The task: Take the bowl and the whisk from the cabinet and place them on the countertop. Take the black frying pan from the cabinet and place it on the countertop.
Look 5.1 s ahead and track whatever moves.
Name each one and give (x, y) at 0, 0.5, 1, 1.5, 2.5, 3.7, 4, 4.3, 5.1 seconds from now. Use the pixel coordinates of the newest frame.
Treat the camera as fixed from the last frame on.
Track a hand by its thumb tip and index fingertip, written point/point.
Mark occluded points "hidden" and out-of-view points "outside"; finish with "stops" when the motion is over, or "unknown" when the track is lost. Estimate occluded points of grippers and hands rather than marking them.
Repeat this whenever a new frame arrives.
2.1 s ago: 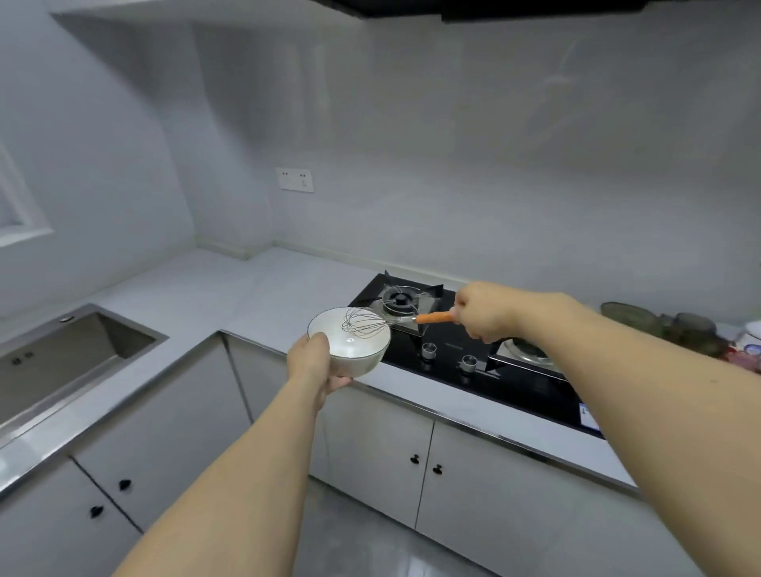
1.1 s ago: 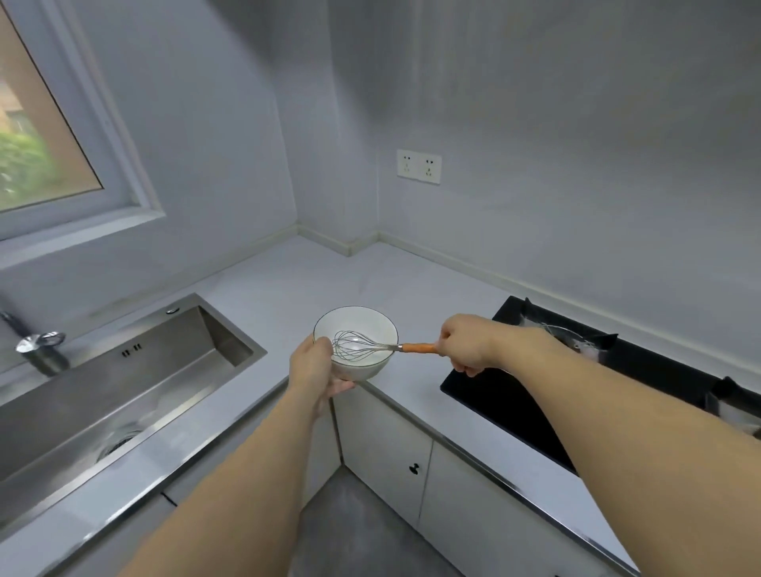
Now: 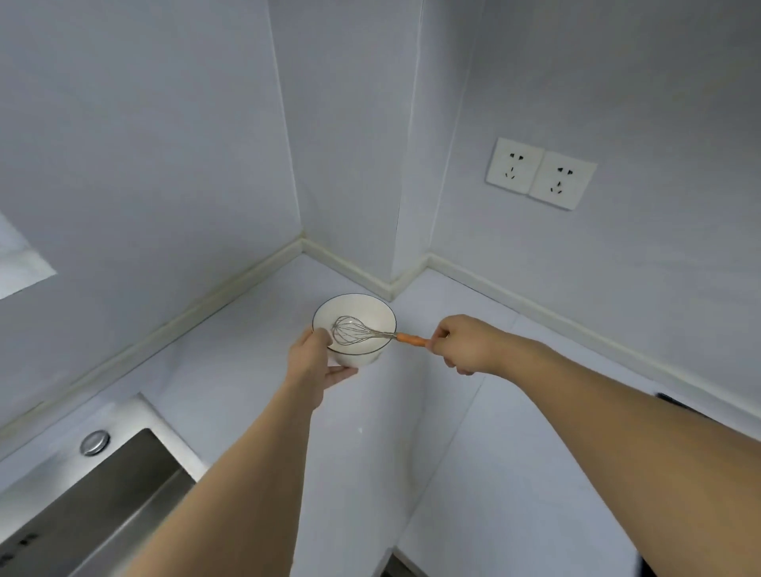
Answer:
white bowl: (354, 327) (313, 279) (303, 265) (303, 263) (302, 263) (302, 263) hidden hidden hidden
whisk with orange handle: (385, 335) (336, 282) (321, 267) (321, 268) (329, 271) (329, 271) (329, 271) hidden hidden
left hand: (332, 342)/(337, 334) (296, 288)/(301, 281) (287, 273)/(290, 266) (288, 271)/(290, 269) (282, 267)/(289, 276) (622, 404)/(605, 401) outside unknown
right hand: (431, 343)/(437, 352) (367, 282)/(364, 288) (346, 270)/(344, 275) (346, 273)/(343, 276) (368, 273)/(374, 282) outside unknown

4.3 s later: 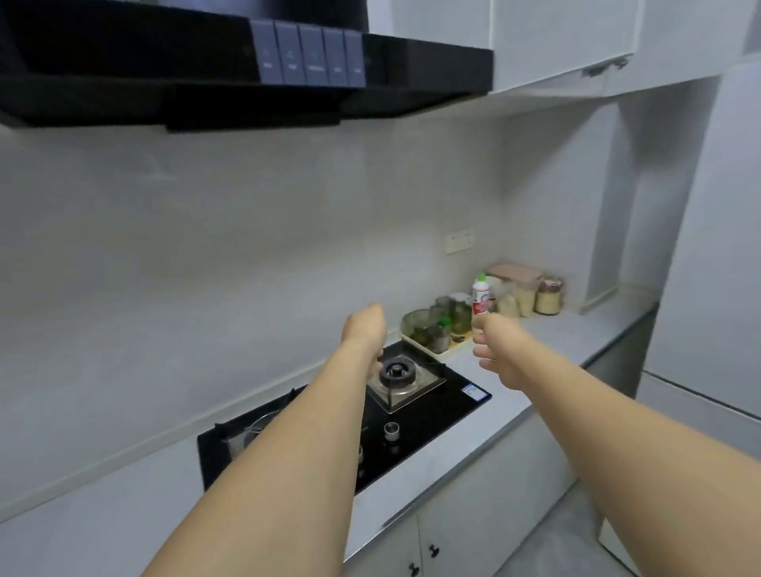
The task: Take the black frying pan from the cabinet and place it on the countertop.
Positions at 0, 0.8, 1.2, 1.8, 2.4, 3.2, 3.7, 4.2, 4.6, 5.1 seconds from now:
black frying pan: hidden hidden hidden hidden (588, 81) (530, 95) (539, 84) (536, 83) (535, 84) (546, 44)
left hand: (374, 312)/(375, 318) (577, 210)/(564, 220) (605, 182)/(588, 190) (617, 120)/(605, 127) (569, 59)/(560, 65) (517, 91)/(514, 95) (523, 70)/(520, 74) (533, 63)/(528, 71) (512, 71)/(513, 75) (511, 65)/(516, 64)
right hand: (473, 323)/(473, 328) (640, 230)/(638, 235) (650, 196)/(647, 203) (648, 123)/(635, 129) (602, 73)/(603, 73) (546, 90)/(540, 92) (553, 70)/(554, 73) (542, 74)/(534, 79) (547, 75)/(536, 78) (551, 60)/(544, 56)

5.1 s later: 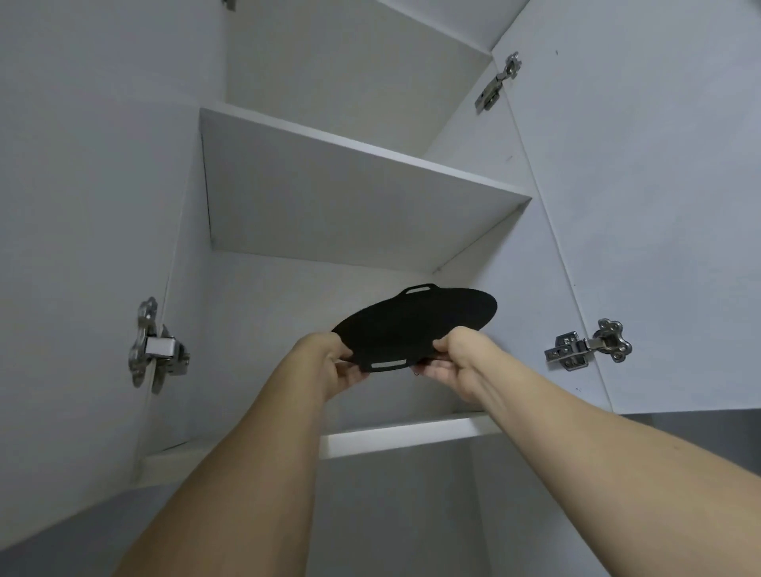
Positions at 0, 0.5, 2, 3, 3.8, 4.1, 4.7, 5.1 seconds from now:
black frying pan: (410, 325) (417, 268) hidden hidden hidden hidden hidden hidden
left hand: (349, 361)/(356, 360) (348, 307)/(348, 296) unknown
right hand: (434, 352)/(423, 343) (451, 301)/(437, 290) unknown

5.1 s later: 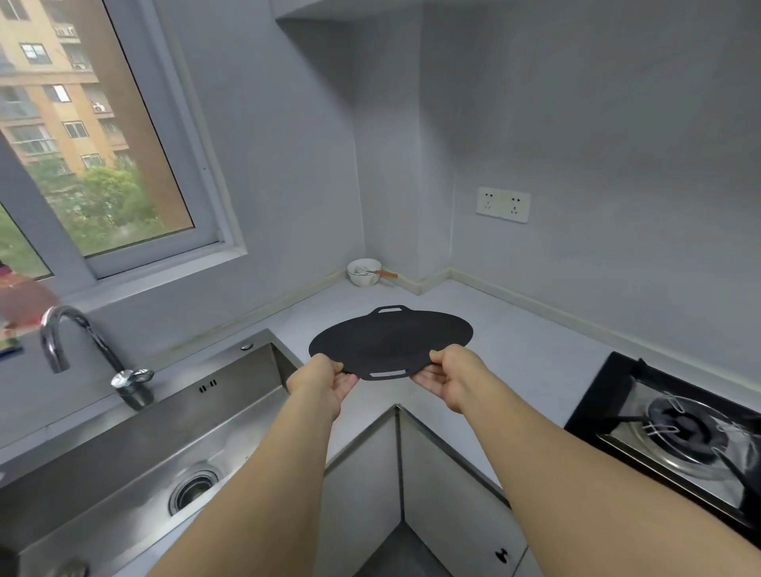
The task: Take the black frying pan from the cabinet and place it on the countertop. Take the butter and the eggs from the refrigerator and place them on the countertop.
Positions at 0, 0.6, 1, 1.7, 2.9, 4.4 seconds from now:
black frying pan: (390, 341) (340, 320) (333, 289) (334, 275) (341, 283) (335, 293)
left hand: (344, 373)/(343, 364) (317, 368)/(316, 364) (313, 337)/(313, 333) (318, 324)/(319, 323) (326, 335)/(329, 336) (452, 336)/(450, 338)
right hand: (430, 361)/(422, 355) (386, 355)/(382, 352) (369, 323)/(365, 322) (363, 308)/(361, 312) (379, 316)/(379, 324) (524, 378)/(524, 381)

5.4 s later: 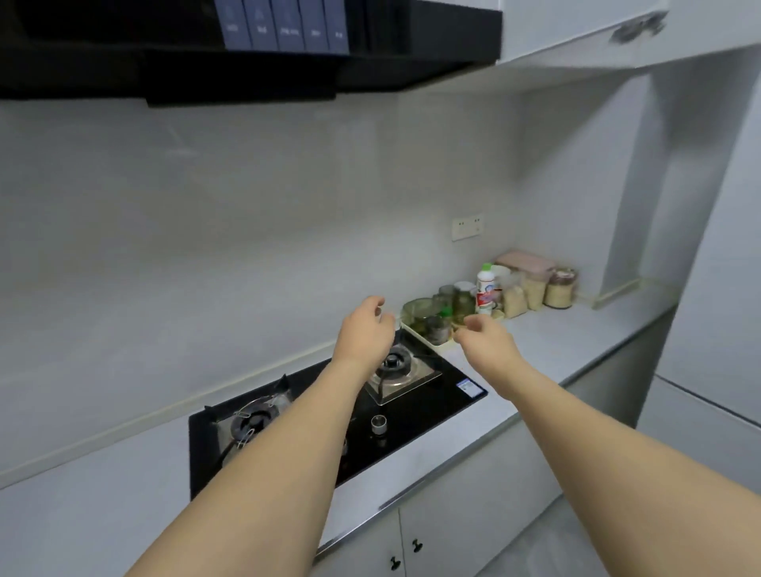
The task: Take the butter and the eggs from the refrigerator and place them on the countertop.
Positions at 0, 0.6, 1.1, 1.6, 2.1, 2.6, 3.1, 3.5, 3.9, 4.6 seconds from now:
white left-hinged cabinet door: (571, 19) (571, 19) (571, 19) outside outside outside outside outside outside outside
left hand: (389, 311)/(384, 297) (562, 132)/(548, 109) outside outside outside outside outside outside outside outside
right hand: (459, 330)/(464, 315) (646, 188)/(643, 167) outside outside outside outside (613, 18)/outside (578, 35)/outside (597, 31)/outside outside

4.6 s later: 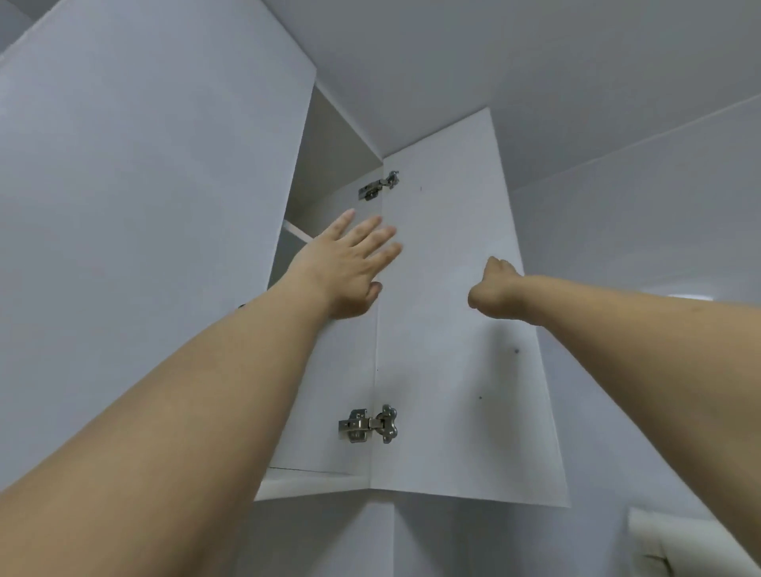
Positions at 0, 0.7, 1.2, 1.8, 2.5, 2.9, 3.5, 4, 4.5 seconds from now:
white right-hinged cabinet door: (452, 315) (462, 323) (458, 317) (412, 300) (355, 308) (343, 309) (341, 310) (338, 310) (332, 313)
left hand: (386, 277)/(403, 233) (472, 292)/(510, 271) (493, 276)/(529, 269) (431, 254)/(435, 233) (326, 276)/(335, 242) (300, 297)/(311, 260) (274, 360)/(290, 308) (269, 362)/(284, 313) (267, 362)/(281, 312)
right hand: (478, 297)/(495, 276) (553, 360)/(543, 366) (546, 346)/(532, 362) (438, 347)/(430, 349) (325, 428)/(347, 382) (294, 422)/(332, 353) (276, 444)/(307, 358) (277, 460)/(303, 371) (274, 462)/(301, 374)

